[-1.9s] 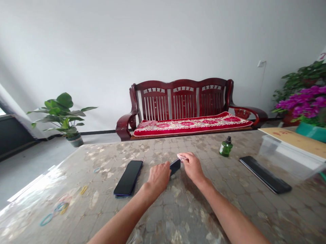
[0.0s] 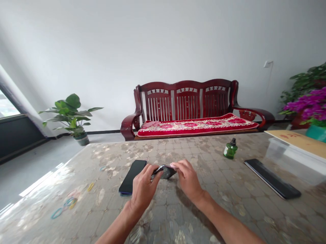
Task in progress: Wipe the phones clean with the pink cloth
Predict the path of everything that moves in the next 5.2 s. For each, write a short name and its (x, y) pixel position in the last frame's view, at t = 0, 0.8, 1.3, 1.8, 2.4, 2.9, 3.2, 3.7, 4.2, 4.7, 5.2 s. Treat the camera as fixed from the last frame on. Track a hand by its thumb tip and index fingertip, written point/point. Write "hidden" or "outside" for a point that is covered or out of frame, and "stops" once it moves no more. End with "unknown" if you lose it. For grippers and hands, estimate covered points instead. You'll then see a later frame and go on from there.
blue smartphone: (165, 171) (163, 179) (165, 178) (165, 177) (168, 184) (176, 188) (178, 189) stops
small pink cloth: (174, 166) (173, 166) (172, 166) (182, 168) (175, 169) (175, 170) (176, 173) (176, 187) (175, 177) (171, 172) (175, 170)
left hand: (160, 170)/(160, 170) (154, 187)/(154, 187) (156, 185)/(156, 186) (156, 183)/(155, 185) (163, 199)/(164, 179) (170, 209)/(175, 191) (171, 209)/(176, 196) (178, 208)/(177, 203) (180, 210)/(177, 205) stops
right hand: (176, 166)/(171, 165) (177, 170)/(169, 168) (176, 168)/(168, 167) (182, 166)/(178, 164) (178, 169)/(173, 168) (177, 170)/(171, 170) (179, 173)/(173, 175) (182, 187)/(174, 191) (178, 177)/(173, 181) (176, 173)/(168, 176) (180, 170)/(172, 173)

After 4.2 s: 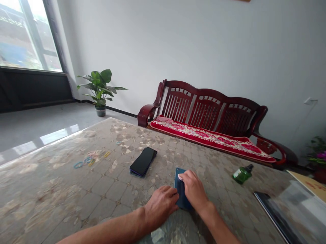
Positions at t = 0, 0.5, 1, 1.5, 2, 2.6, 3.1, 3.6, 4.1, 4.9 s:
small pink cloth: (181, 177) (178, 171) (182, 171) (184, 173) (184, 177) (180, 177) (179, 182) (179, 187) (181, 184) (183, 178)
right hand: (184, 178)/(178, 180) (183, 174)/(174, 174) (187, 173)/(178, 173) (189, 175)/(182, 175) (188, 179)/(181, 180) (185, 180)/(178, 180) (184, 184)/(177, 186) (184, 190)/(176, 192) (187, 188)/(179, 189) (189, 181)/(181, 180)

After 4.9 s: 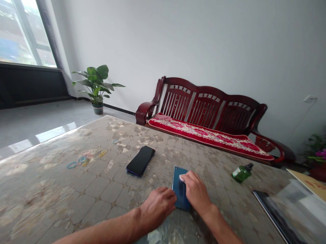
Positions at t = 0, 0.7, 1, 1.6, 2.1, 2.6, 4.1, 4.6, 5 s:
blue smartphone: (181, 188) (180, 189) (180, 186) (179, 188) (179, 190) (178, 181) (181, 183) (180, 186) (180, 188)
small pink cloth: (182, 178) (178, 171) (179, 187) (179, 187) (184, 184) (186, 180) (181, 183) (180, 178) (178, 169)
left hand: (176, 208)/(174, 206) (175, 205)/(173, 206) (173, 208)/(172, 208) (170, 177)/(185, 180) (167, 183)/(177, 173) (173, 203)/(172, 181) (175, 201)/(177, 201) (174, 205)/(176, 204) (172, 206)/(176, 204)
right hand: (188, 180)/(180, 180) (182, 172)/(176, 175) (182, 191)/(175, 190) (183, 191)/(176, 190) (187, 187)/(181, 186) (190, 181)/(183, 180) (184, 184)/(178, 186) (182, 178)/(177, 182) (180, 170)/(176, 172)

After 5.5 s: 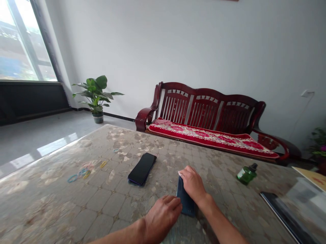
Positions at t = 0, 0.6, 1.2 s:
small pink cloth: (180, 174) (182, 177) (179, 185)
right hand: (183, 173)/(179, 175) (184, 177)/(181, 182) (186, 188)/(180, 189)

